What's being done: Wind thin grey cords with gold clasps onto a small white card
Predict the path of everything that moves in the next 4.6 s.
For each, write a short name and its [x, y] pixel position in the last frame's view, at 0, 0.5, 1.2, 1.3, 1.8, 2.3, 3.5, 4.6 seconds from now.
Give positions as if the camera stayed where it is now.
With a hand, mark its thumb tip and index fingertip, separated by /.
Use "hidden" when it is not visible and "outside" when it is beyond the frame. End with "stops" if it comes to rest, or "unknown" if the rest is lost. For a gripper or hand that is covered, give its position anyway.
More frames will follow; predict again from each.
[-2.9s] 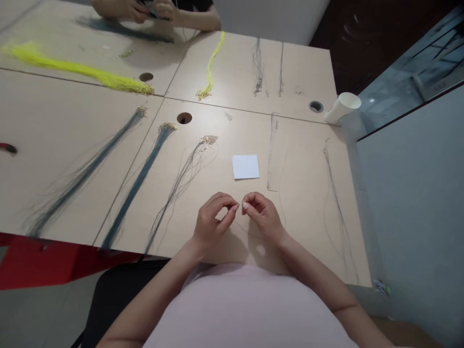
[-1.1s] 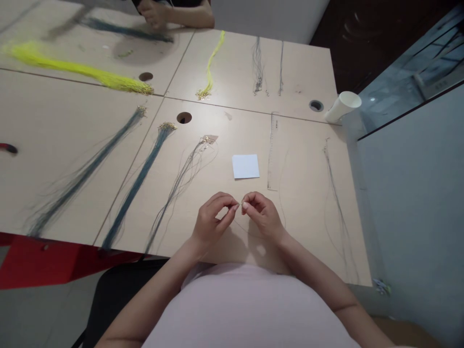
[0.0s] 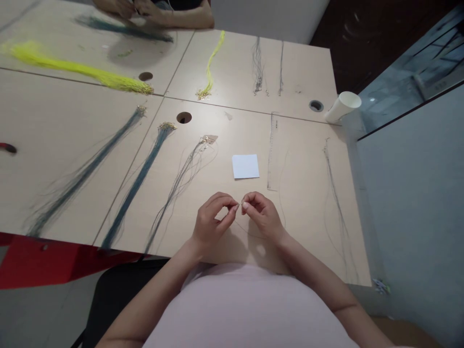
thin grey cord with gold clasp: [246, 233] [246, 233] [246, 233] [246, 233] [246, 233] [246, 233] [246, 234] [253, 216]
left hand: [235, 209]/[237, 208] [234, 208]/[236, 208] [236, 209]/[237, 207] [236, 209]/[237, 207] [235, 208]/[237, 208] [235, 208]/[238, 207] [236, 203]/[239, 202] [240, 161]/[240, 159]
right hand: [244, 206]/[245, 207] [243, 205]/[244, 208] [244, 205]/[244, 207] [244, 204]/[244, 207] [243, 205]/[244, 206] [243, 203]/[244, 207] [244, 199]/[245, 204] [249, 160]/[248, 163]

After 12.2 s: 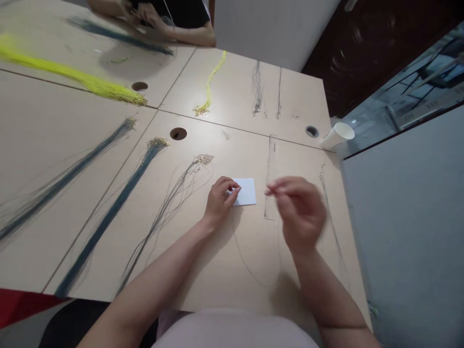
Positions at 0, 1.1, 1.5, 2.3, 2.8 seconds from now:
right hand: [272, 193]/[268, 193] [248, 189]/[248, 194] stops

